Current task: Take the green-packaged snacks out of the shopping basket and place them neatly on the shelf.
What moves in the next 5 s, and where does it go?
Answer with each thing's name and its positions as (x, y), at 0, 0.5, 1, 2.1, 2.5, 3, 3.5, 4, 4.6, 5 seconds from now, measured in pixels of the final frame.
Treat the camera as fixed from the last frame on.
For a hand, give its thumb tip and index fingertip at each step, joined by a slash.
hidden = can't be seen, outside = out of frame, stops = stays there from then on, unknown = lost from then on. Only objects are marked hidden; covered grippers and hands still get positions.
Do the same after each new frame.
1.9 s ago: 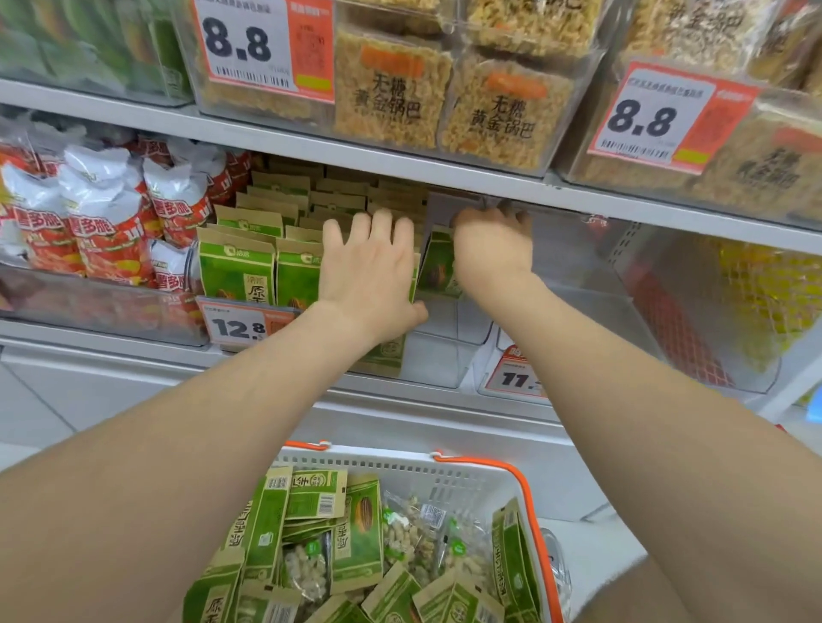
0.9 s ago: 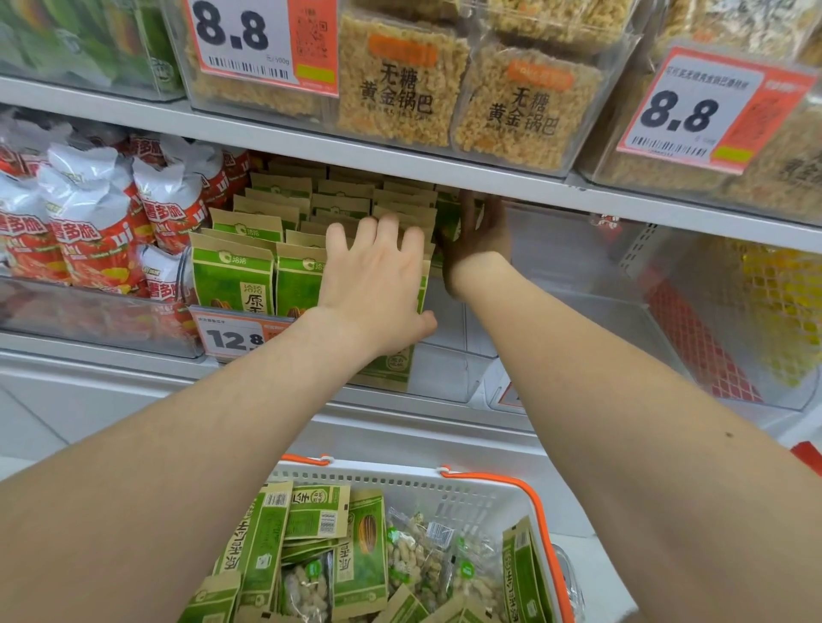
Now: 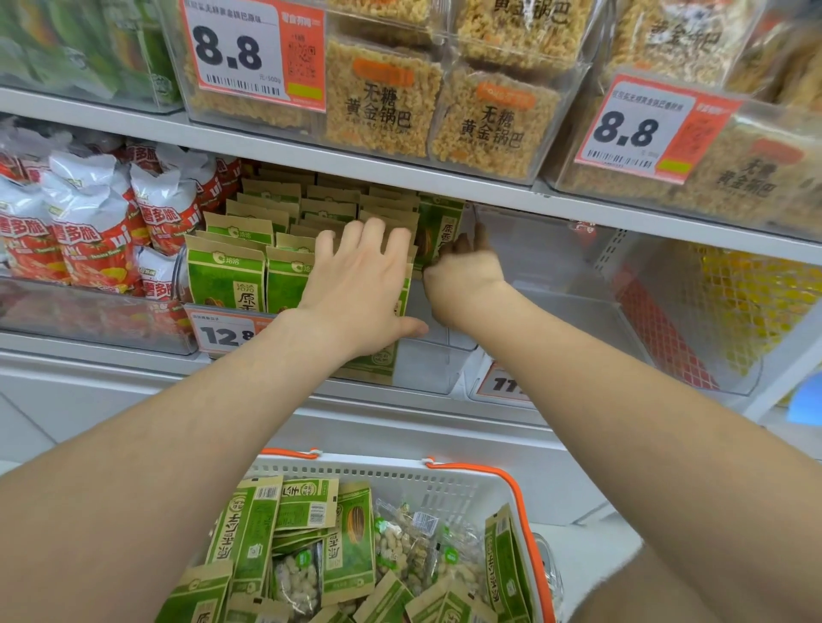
green sunflower seed packet: (507, 565) (507, 565) (513, 614) (437, 390) (413, 361) (405, 365) (470, 247) (434, 286) (431, 250) (430, 240)
left hand: (430, 327)/(400, 238) (392, 400)/(401, 395) (428, 523)/(433, 512) (433, 329)/(411, 354) (390, 288)/(414, 296) (418, 271)/(417, 313) (387, 318)/(396, 303) (374, 331)/(380, 315) (360, 330)/(390, 321) (360, 330)/(388, 323)
right hand: (433, 295)/(433, 252) (451, 460)/(440, 455) (504, 576)/(495, 574) (453, 326)/(442, 331) (426, 303)/(432, 294) (429, 298)/(419, 317) (504, 246)/(514, 237) (462, 271)/(457, 263) (469, 224)/(465, 204) (456, 249)/(455, 233)

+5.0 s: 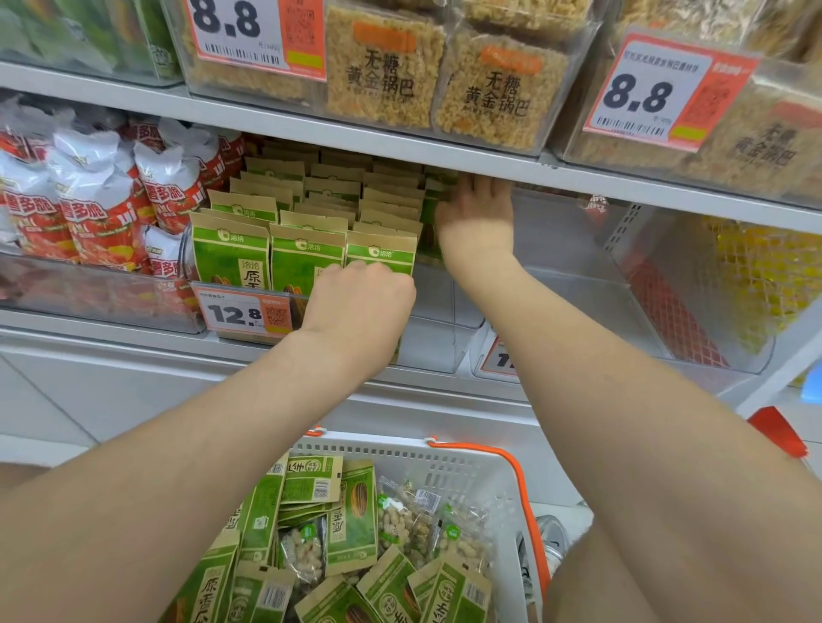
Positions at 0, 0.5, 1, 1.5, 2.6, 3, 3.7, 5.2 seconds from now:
green sunflower seed packet: (311, 480) (311, 480) (311, 480) (311, 480) (335, 459) (357, 391) (377, 315) (474, 228)
left hand: (365, 308)/(393, 301) (368, 305)/(392, 303) (399, 325)/(393, 314) (313, 428)/(308, 404) (288, 404)/(298, 395) (357, 418)/(350, 390) (368, 232)/(383, 268) (390, 302)/(410, 273)
right hand: (462, 227)/(461, 212) (445, 264)/(441, 216) (441, 266)/(443, 250) (367, 453)/(362, 447) (359, 438)/(346, 445) (403, 351)/(368, 321) (377, 327)/(363, 310) (500, 193)/(496, 194)

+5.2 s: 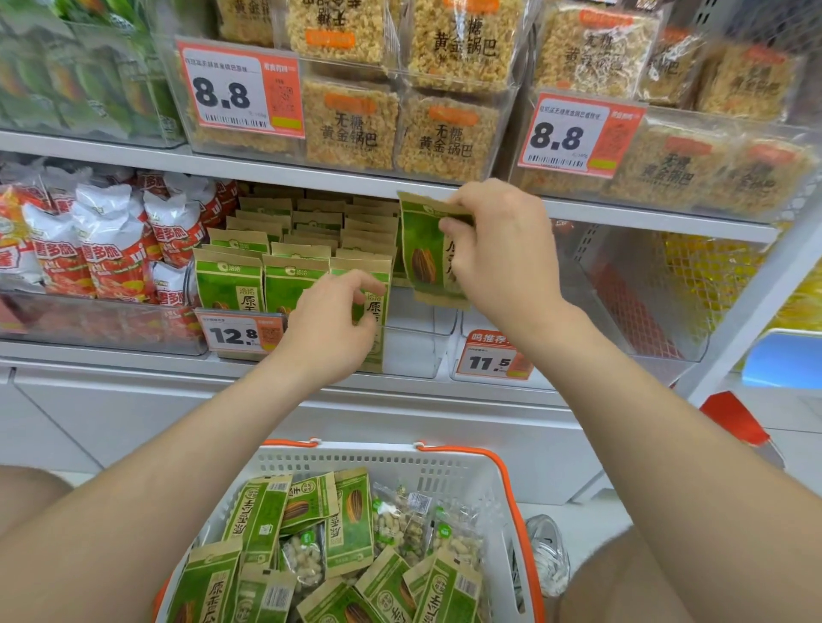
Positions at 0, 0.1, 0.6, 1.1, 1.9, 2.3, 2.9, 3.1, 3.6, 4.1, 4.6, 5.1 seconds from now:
green sunflower seed packet: (434, 249) (427, 262) (410, 290) (404, 254) (412, 244) (415, 250) stops
green sunflower seed packet: outside outside outside outside outside outside outside outside outside (385, 472) (388, 407) (359, 358)
left hand: (369, 316)/(385, 290) (371, 322)/(386, 295) (375, 331)/(392, 312) (378, 331)/(395, 313) (378, 338)/(395, 313) (364, 358)/(350, 360) (317, 559)/(313, 549) (277, 601)/(315, 581) (330, 613)/(324, 600) (341, 408)/(354, 417) (328, 335)/(345, 359) (326, 279)/(358, 298)
right hand: (452, 220)/(450, 221) (443, 232)/(441, 234) (436, 275)/(434, 270) (440, 235)/(434, 212) (423, 286)/(418, 248) (423, 300)/(420, 284) (386, 460)/(373, 452) (375, 462)/(362, 462) (374, 463)/(366, 466) (355, 472)/(378, 429) (361, 403)/(376, 389) (375, 293)/(373, 331)

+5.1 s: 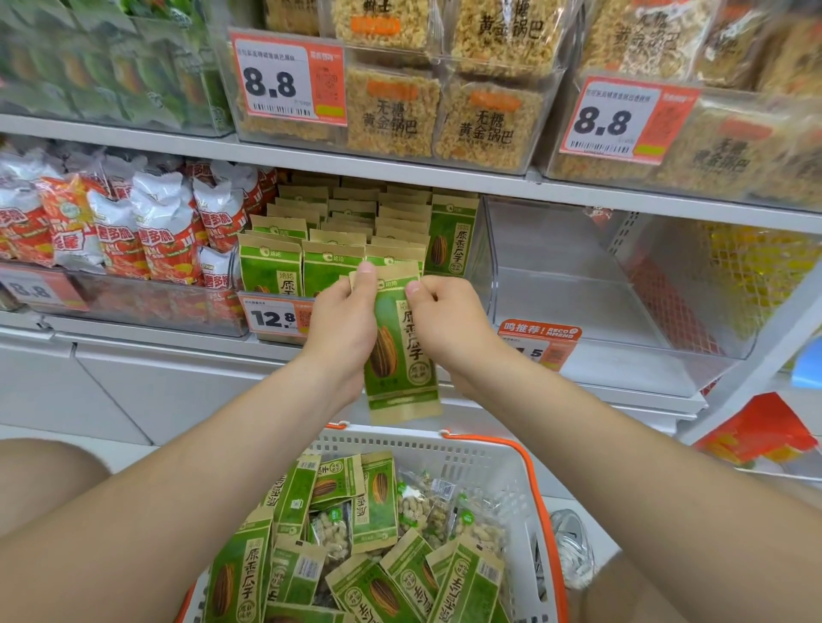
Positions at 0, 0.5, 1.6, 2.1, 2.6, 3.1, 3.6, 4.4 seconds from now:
green sunflower seed packet: (397, 342) (405, 329) (447, 270) (441, 249) (441, 263) (438, 256) (440, 263) (446, 258)
left hand: (364, 265)/(393, 284) (390, 260)/(412, 271) (397, 324)/(419, 300) stops
right hand: (410, 280)/(407, 317) (409, 274)/(427, 308) (477, 265)/(474, 252) (479, 227)/(474, 203) (451, 273)/(449, 262) (455, 256)/(464, 232) (452, 263)/(450, 241) (467, 256)/(453, 237)

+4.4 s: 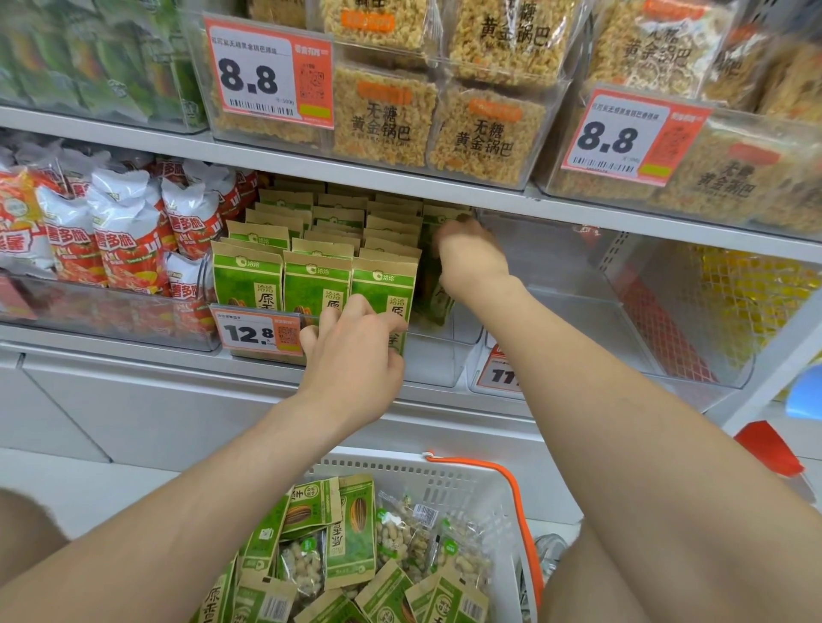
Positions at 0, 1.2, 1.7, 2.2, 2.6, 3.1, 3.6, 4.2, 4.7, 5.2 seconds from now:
green sunflower seed packet: (456, 604) (456, 604) (456, 604) outside outside outside (460, 478) (474, 354) (448, 295) (436, 273)
left hand: (389, 342)/(408, 313) (392, 424)/(381, 415) outside/(406, 598) outside outside outside/(481, 606) (451, 446)/(444, 484) (449, 330)/(445, 343) (385, 334)/(395, 305) (410, 294)/(404, 270)
right hand: (459, 271)/(444, 251) (434, 353)/(435, 357) (467, 517)/(462, 528) (459, 486)/(451, 498) (468, 484)/(456, 487) (459, 475)/(434, 461) (496, 416)/(486, 401) (471, 335)/(479, 300) (460, 292)/(457, 264) (466, 276)/(458, 255)

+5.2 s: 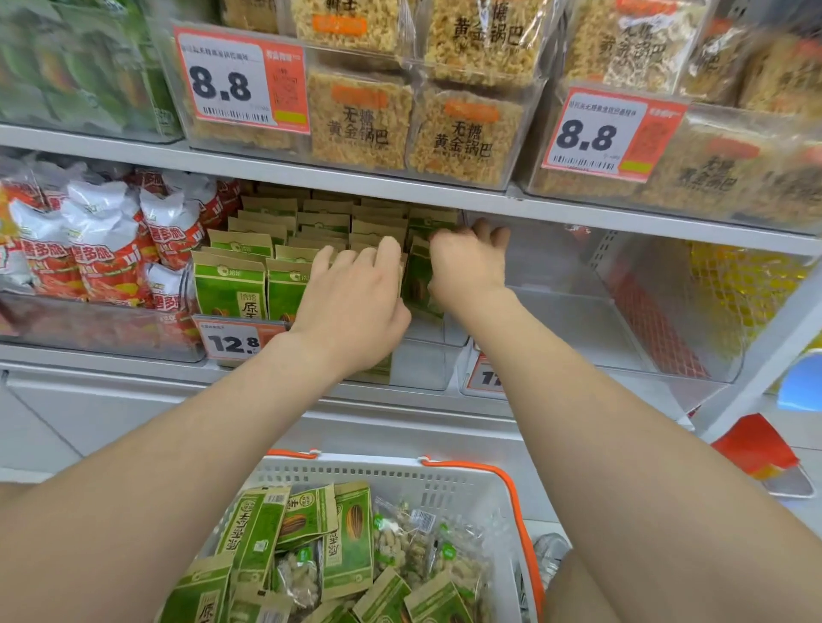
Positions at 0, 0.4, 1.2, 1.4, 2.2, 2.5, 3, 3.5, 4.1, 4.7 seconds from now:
green sunflower seed packet: (438, 604) (438, 604) (438, 604) (438, 604) (438, 604) (438, 604) outside (450, 532) (399, 377) (425, 358)
left hand: (395, 298)/(389, 275) (392, 304)/(389, 274) (389, 316)/(389, 277) (390, 318)/(391, 275) (382, 382)/(356, 396) (387, 563)/(375, 569) (436, 617)/(441, 594) (419, 462)/(429, 471) (336, 351)/(353, 341) (397, 310)/(401, 343)
right hand: (453, 278)/(445, 258) (458, 275)/(451, 256) (424, 296)/(435, 273) (427, 301)/(427, 277) (418, 382)/(414, 372) (430, 498)/(431, 500) (420, 482)/(425, 491) (443, 445)/(437, 438) (417, 331)/(429, 360) (433, 284)/(442, 316)

